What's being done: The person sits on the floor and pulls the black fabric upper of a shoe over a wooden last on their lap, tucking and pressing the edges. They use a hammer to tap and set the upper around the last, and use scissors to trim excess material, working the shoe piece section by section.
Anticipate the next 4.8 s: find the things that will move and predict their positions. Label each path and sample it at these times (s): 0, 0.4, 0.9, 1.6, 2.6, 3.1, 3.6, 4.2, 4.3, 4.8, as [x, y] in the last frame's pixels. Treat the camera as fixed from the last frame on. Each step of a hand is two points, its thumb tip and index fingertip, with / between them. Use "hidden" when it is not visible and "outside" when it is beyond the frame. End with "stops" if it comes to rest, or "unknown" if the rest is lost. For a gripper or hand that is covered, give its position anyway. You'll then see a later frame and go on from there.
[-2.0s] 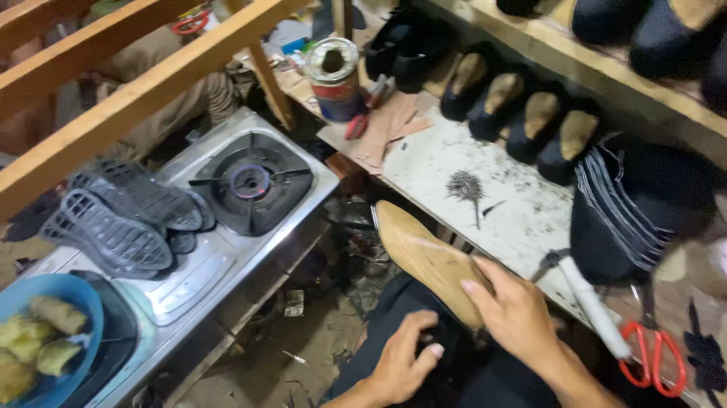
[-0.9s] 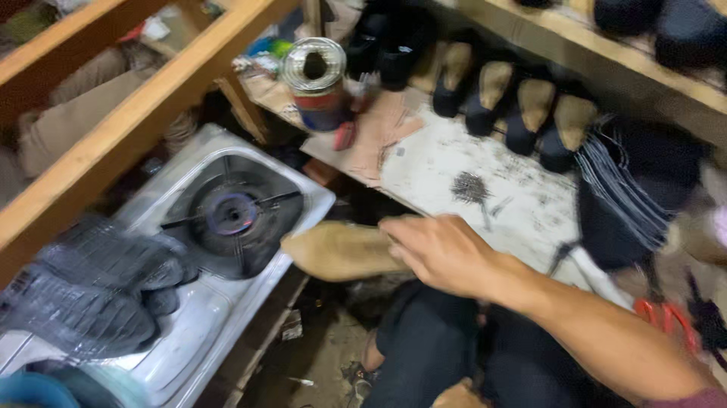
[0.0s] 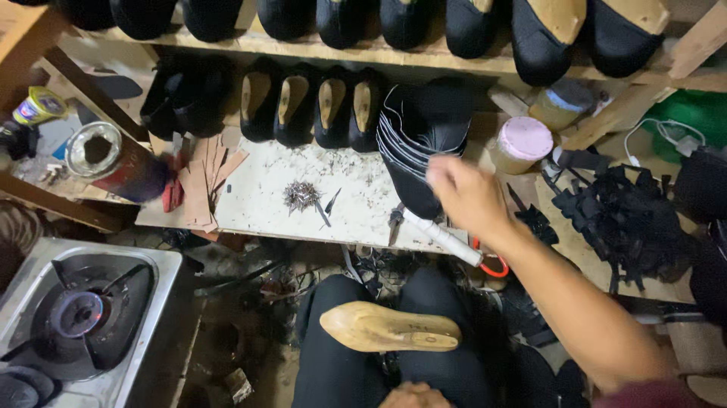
black fabric shoe upper: hidden [419, 106] [412, 104] [399, 290] hidden hidden hidden hidden hidden hidden
black fabric shoe upper: hidden hidden hidden hidden [415, 101] [415, 96] [414, 103] [432, 121] [441, 120] [458, 120]
right hand: [432, 175]/[433, 163] [391, 130]/[405, 129] [423, 86]/[420, 77] [467, 271]/[455, 261] [410, 127]/[415, 115] [398, 136]/[401, 124] [425, 116]/[422, 96] [443, 141]/[446, 127] [448, 144]/[451, 130] [453, 148]/[457, 130]

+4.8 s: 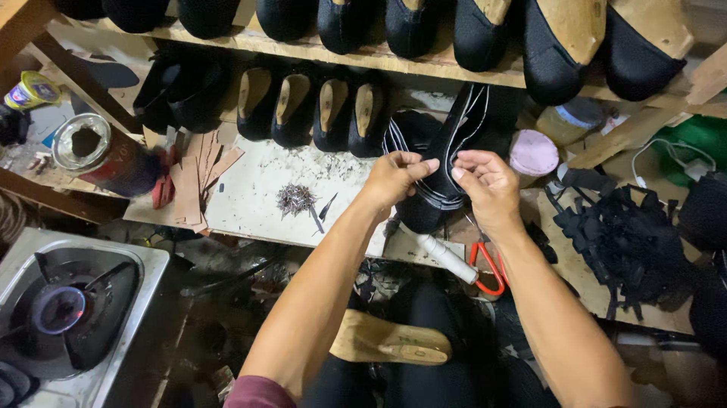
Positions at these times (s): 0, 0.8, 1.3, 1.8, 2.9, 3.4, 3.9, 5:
black fabric shoe upper: [457, 138] [456, 135] [446, 139] [442, 141] [3, 125] hidden hidden hidden
black fabric shoe upper: hidden hidden [490, 134] [482, 131] [455, 140] [451, 139] [450, 146] [481, 122]
left hand: [440, 161]/[426, 160] [433, 169]/[437, 160] [412, 185]/[408, 175] [417, 193]/[418, 182] [6, 200]/outside unknown
right hand: [451, 167]/[455, 149] [443, 157]/[447, 142] [431, 184]/[439, 146] [436, 177]/[439, 152] [440, 177]/[454, 146] [439, 168]/[448, 135] [434, 174]/[442, 142] [464, 165]/[459, 152]

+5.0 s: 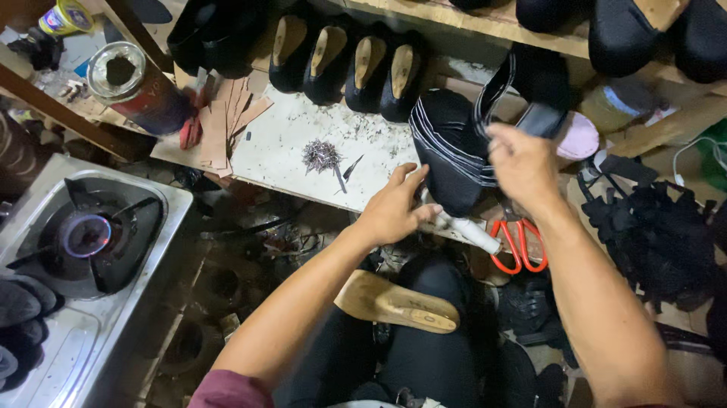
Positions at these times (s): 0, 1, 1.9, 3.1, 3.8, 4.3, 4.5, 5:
wooden shoe last: [395, 304] [395, 304] [395, 304] [395, 304] [395, 304] [402, 316] [397, 319] [396, 311]
black fabric shoe upper: [525, 96] [570, 123] [281, 183] [266, 271] [362, 333] [375, 320] [372, 315] [373, 309]
left hand: [438, 212]/[426, 165] [473, 205]/[456, 155] [282, 291]/[280, 271] [291, 332]/[277, 308] [312, 311]/[324, 302] [316, 310]/[324, 303] [316, 305]/[319, 303] [316, 293]/[313, 292]
right hand: [498, 140]/[495, 127] [628, 135]/[639, 99] [424, 303]/[425, 276] [366, 359]/[359, 330] [456, 376]/[463, 334] [473, 366]/[470, 329] [459, 361]/[464, 318] [460, 347]/[462, 319]

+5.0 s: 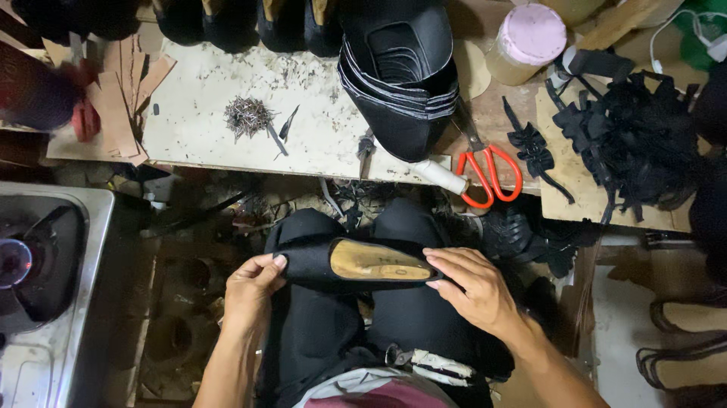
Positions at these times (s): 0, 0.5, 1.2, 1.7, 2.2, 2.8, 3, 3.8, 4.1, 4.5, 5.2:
wooden shoe last: [366, 262] [364, 263] [359, 292] [371, 283] [394, 245] [377, 309] [365, 317] [353, 301] [369, 315] [397, 347] [398, 341]
black fabric shoe upper: [341, 265] [339, 264] [352, 280] [348, 280] [366, 257] [376, 272] [384, 307] [372, 296] [390, 310] [388, 320] [389, 312]
metal pincers with white-wrapped handles: [432, 363] [432, 363] [432, 363] [432, 363] [432, 363] [432, 363] [432, 363] [414, 363] [435, 329] [430, 347] [436, 327]
left hand: [280, 261]/[278, 260] [279, 255]/[279, 257] [254, 289]/[256, 288] [269, 290]/[273, 290] [318, 290]/[323, 286] [370, 299]/[372, 253] [363, 286]/[361, 253] [343, 258]/[347, 241] [370, 280]/[370, 252] [396, 329]/[406, 299] [398, 323]/[405, 289]
right hand: [434, 286]/[432, 258] [432, 288]/[431, 258] [422, 322]/[423, 274] [447, 296]/[443, 262] [365, 309]/[365, 293] [389, 292]/[390, 263] [375, 286]/[369, 268] [422, 379]/[421, 349] [444, 345]/[435, 329] [438, 361]/[428, 360] [433, 339]/[448, 347]

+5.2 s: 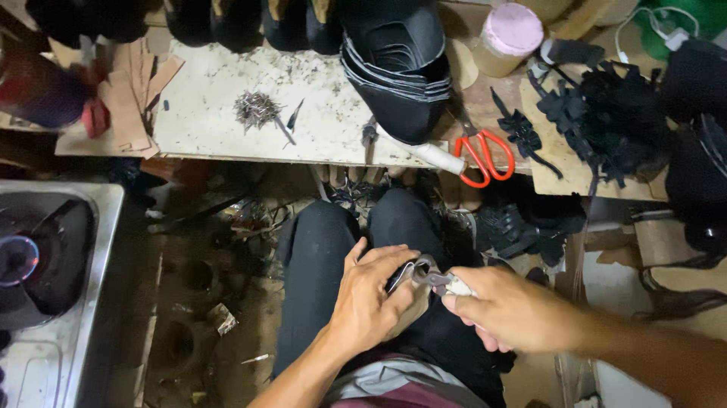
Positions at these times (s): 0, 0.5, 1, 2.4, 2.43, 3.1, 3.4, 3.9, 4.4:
wooden shoe last: [411, 306] [396, 303] [392, 303] [376, 292] [374, 290] [390, 235] [366, 251] [361, 278] [391, 336]
black fabric shoe upper: [402, 279] [390, 269] [371, 305] [396, 273] [396, 274] [367, 252] [352, 265] [341, 282] [387, 294]
metal pincers with white-wrapped handles: [448, 286] [430, 283] [430, 287] [412, 318] [419, 331] [450, 364] stops
left hand: [411, 287]/[415, 256] [392, 267]/[405, 246] [393, 258]/[401, 251] [367, 273]/[367, 237] [370, 272]/[367, 235] [289, 225]/[309, 202] [313, 239]/[321, 221] [311, 253]/[322, 234] [356, 304]/[366, 287]
right hand: [444, 300]/[459, 308] [425, 292]/[431, 285] [422, 294]/[434, 303] [420, 327]/[429, 323] [424, 336]/[434, 330] [428, 293]/[428, 254] [401, 300]/[414, 252] [412, 346]/[406, 299] [428, 296]/[429, 287]

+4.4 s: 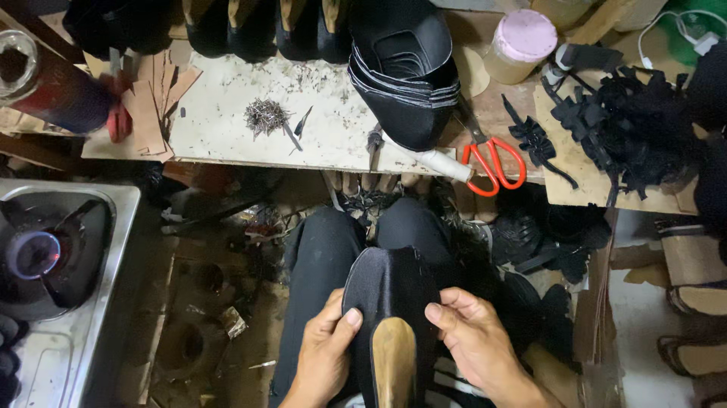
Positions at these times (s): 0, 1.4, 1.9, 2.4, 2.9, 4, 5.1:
wooden shoe last: [393, 351] [383, 289] [376, 249] [361, 263] [360, 261] [348, 262] [371, 239]
black fabric shoe upper: [391, 306] [374, 273] [390, 259] [354, 272] [351, 271] [333, 271] [377, 243]
metal pincers with white-wrapped handles: [449, 391] [433, 363] [454, 347] [445, 271] [434, 259] [461, 273] [344, 317]
left hand: [357, 315]/[369, 298] [358, 288]/[367, 250] [411, 279]/[401, 245] [411, 282]/[402, 256] [411, 281]/[403, 254] [429, 267]/[423, 230] [326, 292]/[324, 262]
right hand: [435, 310]/[437, 301] [437, 372]/[441, 346] [453, 357]/[445, 328] [437, 268]/[435, 269] [442, 273]/[449, 269] [451, 278]/[451, 294] [380, 312]/[368, 285]

